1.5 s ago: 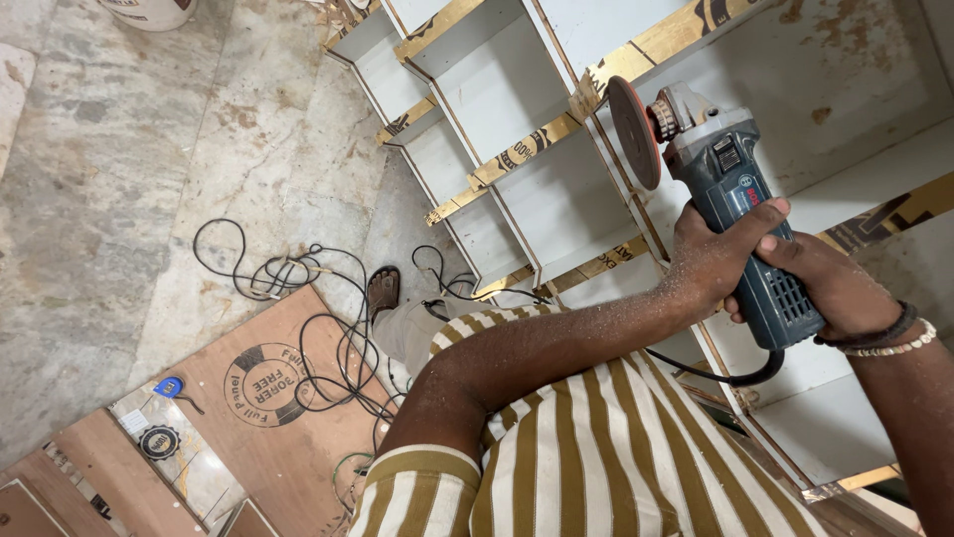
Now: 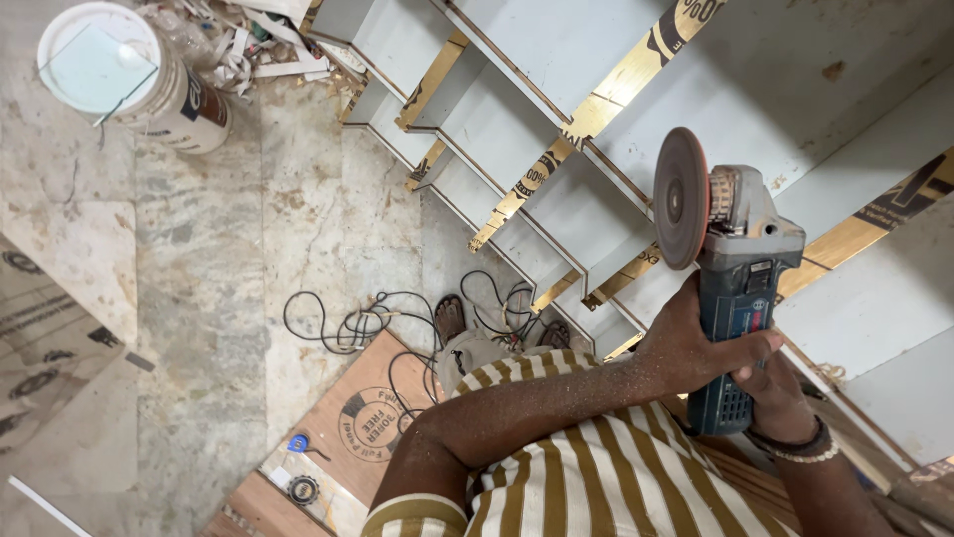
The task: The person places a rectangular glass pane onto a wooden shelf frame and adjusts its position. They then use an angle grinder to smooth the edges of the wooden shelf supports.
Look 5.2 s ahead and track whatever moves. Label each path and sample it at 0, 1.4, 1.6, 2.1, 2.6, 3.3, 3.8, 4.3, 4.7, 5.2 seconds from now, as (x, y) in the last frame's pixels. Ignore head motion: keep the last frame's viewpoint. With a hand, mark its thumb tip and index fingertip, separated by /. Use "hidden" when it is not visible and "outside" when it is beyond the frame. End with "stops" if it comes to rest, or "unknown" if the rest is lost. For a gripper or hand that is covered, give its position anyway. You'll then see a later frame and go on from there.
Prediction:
blue angle grinder: (736, 286) (782, 442) (769, 418) (740, 374) (737, 348) (712, 374) (708, 383) (700, 380) stops
left hand: (771, 346)/(739, 289) (720, 478)/(718, 413) (702, 438)/(702, 378) (674, 375)/(700, 314) (689, 357)/(694, 300) (674, 378)/(681, 321) (671, 387)/(679, 328) (664, 387)/(675, 326) stops
right hand: (736, 357)/(724, 316) (802, 466)/(782, 410) (796, 445)/(773, 389) (770, 426)/(748, 352) (774, 403)/(753, 334) (753, 428)/(729, 363) (743, 436)/(718, 369) (737, 433)/(710, 366) (729, 427)/(706, 364) (728, 425)/(706, 362)

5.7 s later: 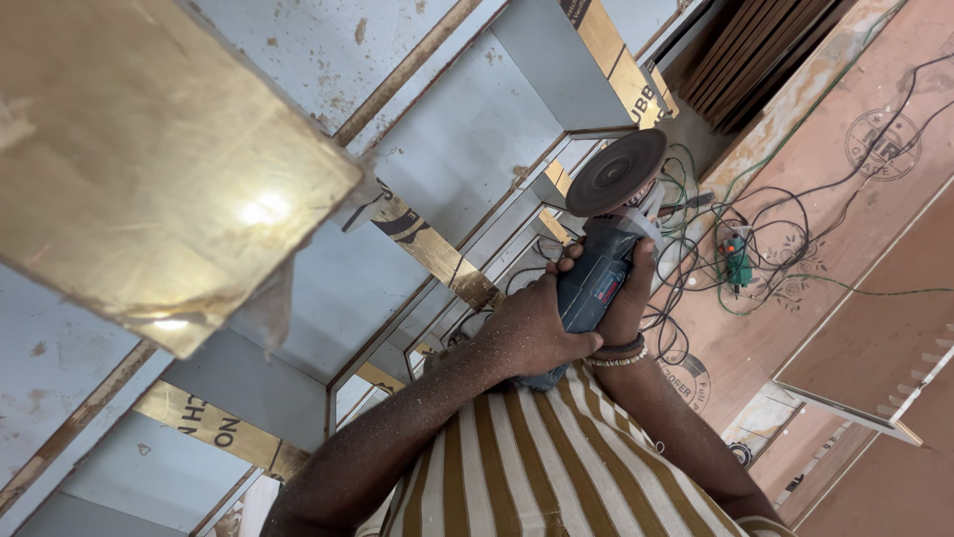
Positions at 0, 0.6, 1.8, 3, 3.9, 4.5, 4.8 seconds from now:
right hand: (657, 243)/(587, 238) (656, 245)/(586, 238) (651, 240)/(583, 240) (659, 238)/(593, 229) (652, 238)/(586, 231) (646, 230)/(583, 227) (642, 230)/(582, 221)

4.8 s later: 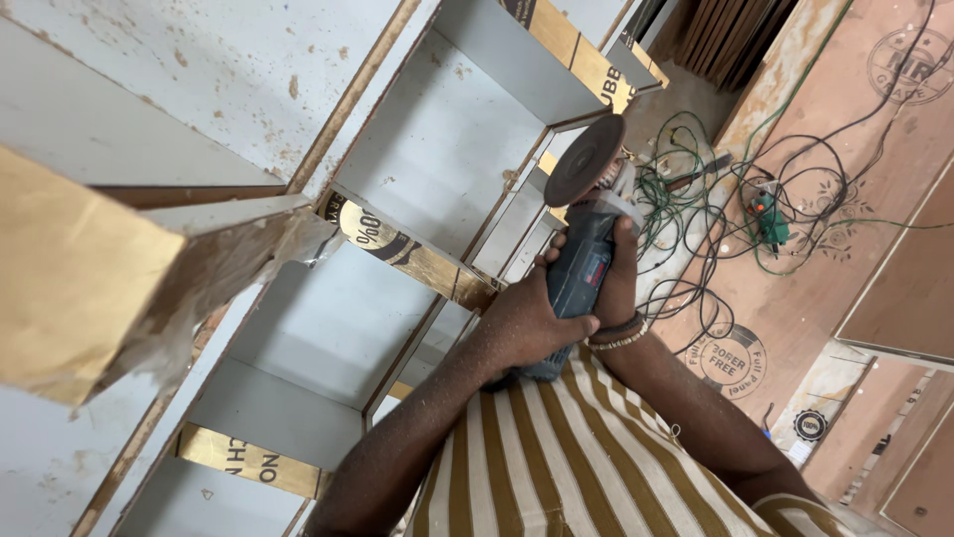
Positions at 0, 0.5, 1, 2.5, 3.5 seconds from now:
blue angle grinder: (583, 254) (617, 254) (517, 271) (489, 165) (495, 162)
left hand: (598, 327)/(544, 271) (608, 338)/(578, 293) (532, 359)/(500, 306) (481, 288)/(437, 225) (482, 282)/(434, 216)
right hand: (634, 217)/(574, 216) (683, 234)/(597, 217) (503, 298)/(487, 271) (473, 188)/(445, 173) (485, 182)/(457, 164)

